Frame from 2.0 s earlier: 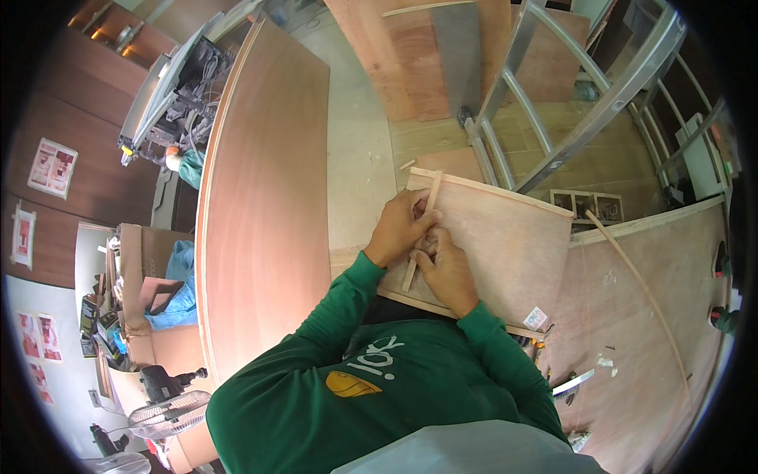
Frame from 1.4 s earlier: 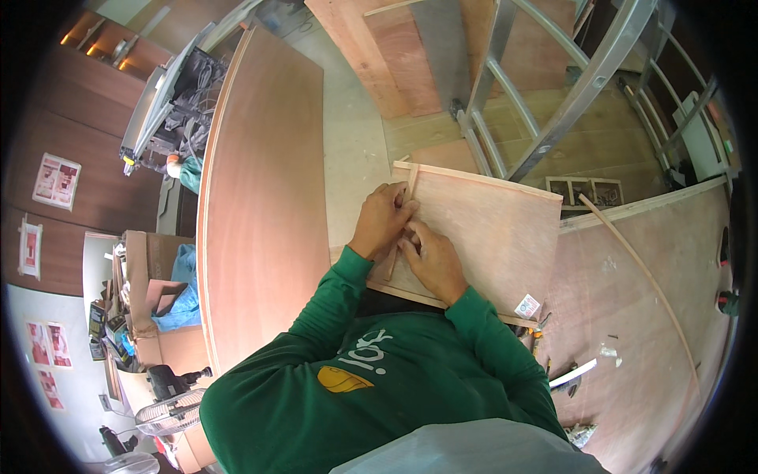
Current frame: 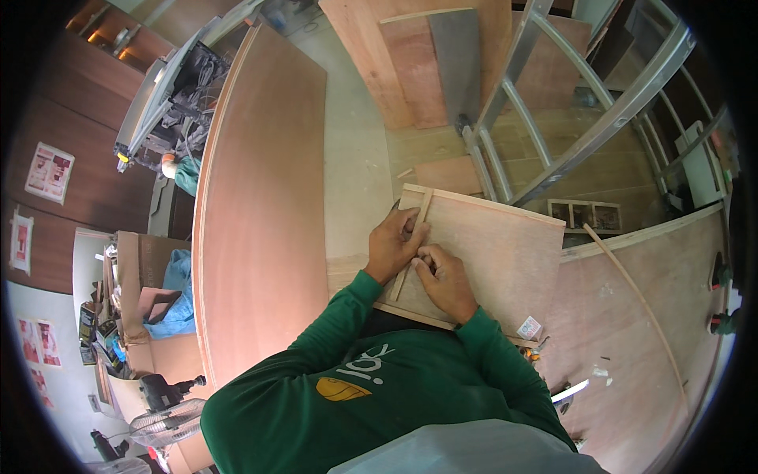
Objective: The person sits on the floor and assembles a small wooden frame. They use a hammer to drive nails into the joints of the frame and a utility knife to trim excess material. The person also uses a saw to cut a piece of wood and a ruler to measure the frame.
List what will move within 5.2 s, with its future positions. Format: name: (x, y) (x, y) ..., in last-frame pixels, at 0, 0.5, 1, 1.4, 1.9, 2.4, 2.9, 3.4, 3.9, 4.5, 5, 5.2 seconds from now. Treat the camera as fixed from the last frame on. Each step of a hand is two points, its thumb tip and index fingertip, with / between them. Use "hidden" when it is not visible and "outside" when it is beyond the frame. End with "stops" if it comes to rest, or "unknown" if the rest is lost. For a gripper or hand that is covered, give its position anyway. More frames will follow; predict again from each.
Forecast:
short thin wooden strip: (411, 245) (413, 245) (415, 246) (413, 247) (413, 246) (413, 246) (414, 246) (414, 246) (413, 245) (411, 250) (396, 261) (396, 254)
left hand: (427, 228)/(417, 211) (426, 227)/(416, 213) (427, 227)/(418, 213) (428, 227)/(417, 213) (429, 227)/(418, 213) (428, 227)/(419, 212) (428, 227)/(418, 213) (427, 227)/(418, 212) (428, 228)/(417, 212) (411, 273)/(397, 250) (394, 284)/(383, 270) (392, 286)/(382, 276)
right hand: (416, 263)/(421, 258) (417, 265)/(421, 255) (419, 266)/(425, 256) (419, 266)/(424, 256) (419, 266)/(424, 256) (419, 266)/(425, 257) (419, 266)/(424, 256) (419, 268)/(424, 256) (419, 267)/(423, 256) (451, 211)/(448, 196) (416, 210)/(414, 197) (412, 214)/(412, 202)

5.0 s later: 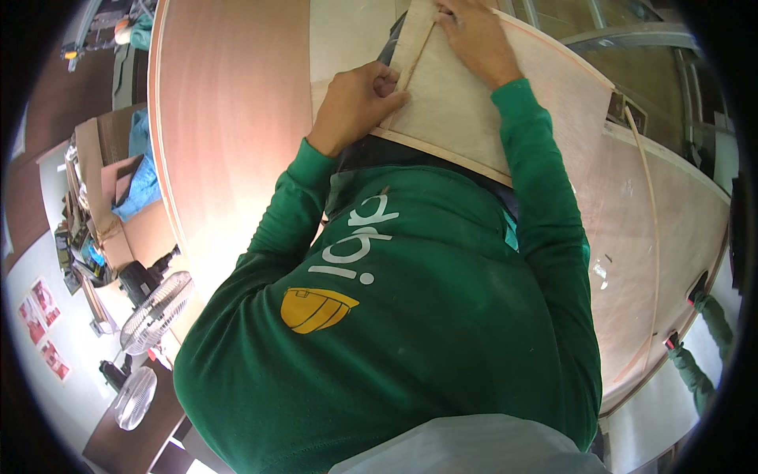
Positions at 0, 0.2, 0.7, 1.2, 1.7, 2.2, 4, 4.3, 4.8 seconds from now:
short thin wooden strip: (409, 69) (409, 61) (398, 56) (399, 56) (393, 71) (390, 75) (378, 61) (409, 61) (414, 67)
small plywood panel with edge trim: (491, 97) (491, 97) (491, 97) (491, 97) (491, 97) (491, 97) (470, 109) (493, 104) (497, 107)
left hand: (405, 96)/(389, 80) (402, 98)/(388, 87) (400, 95)/(391, 67) (396, 92)/(390, 65) (375, 94)/(375, 82) (381, 124)/(370, 112) (384, 30)/(372, 20) (413, 36)/(403, 24) (423, 40)/(416, 22)
right hand: (442, 13)/(440, 0) (435, 18)/(435, 7) (411, 30)/(406, 11) (415, 35)/(407, 20) (417, 30)/(410, 16) unknown

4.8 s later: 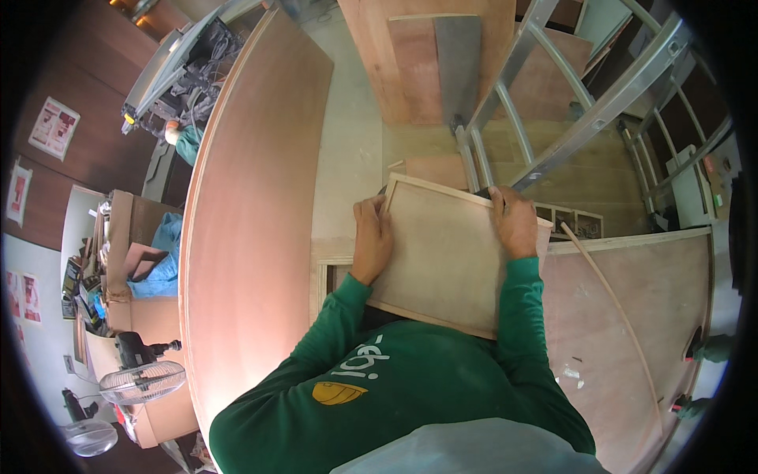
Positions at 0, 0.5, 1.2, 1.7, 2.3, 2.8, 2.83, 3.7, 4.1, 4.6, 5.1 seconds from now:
short thin wooden strip: (379, 235) (393, 220) (401, 216) (400, 216) (397, 217) (399, 208) (401, 207) (415, 195) (421, 196) (419, 207) (419, 210)
small plywood panel with edge trim: (452, 258) (462, 244) (468, 243) (467, 244) (468, 249) (470, 247) (471, 246) (481, 239) (488, 240) (481, 250) (481, 246)
left hand: (385, 214)/(381, 200) (403, 195)/(400, 180) (410, 195)/(407, 181) (410, 197)/(407, 182) (406, 198)/(405, 181) (408, 189)/(405, 177) (409, 188)/(406, 176) (419, 181)/(418, 169) (429, 178)/(427, 166) (431, 187)/(431, 175) (433, 194)/(422, 187)
right hand: (495, 189)/(498, 194) (461, 162)/(471, 172) (466, 168)/(475, 179) (464, 169)/(474, 179) (460, 170)/(468, 179) (457, 168)/(464, 179) (458, 168)/(465, 179) (473, 165)/(478, 175) (481, 166)/(487, 177) (488, 174)/(495, 185) (460, 197)/(462, 187)

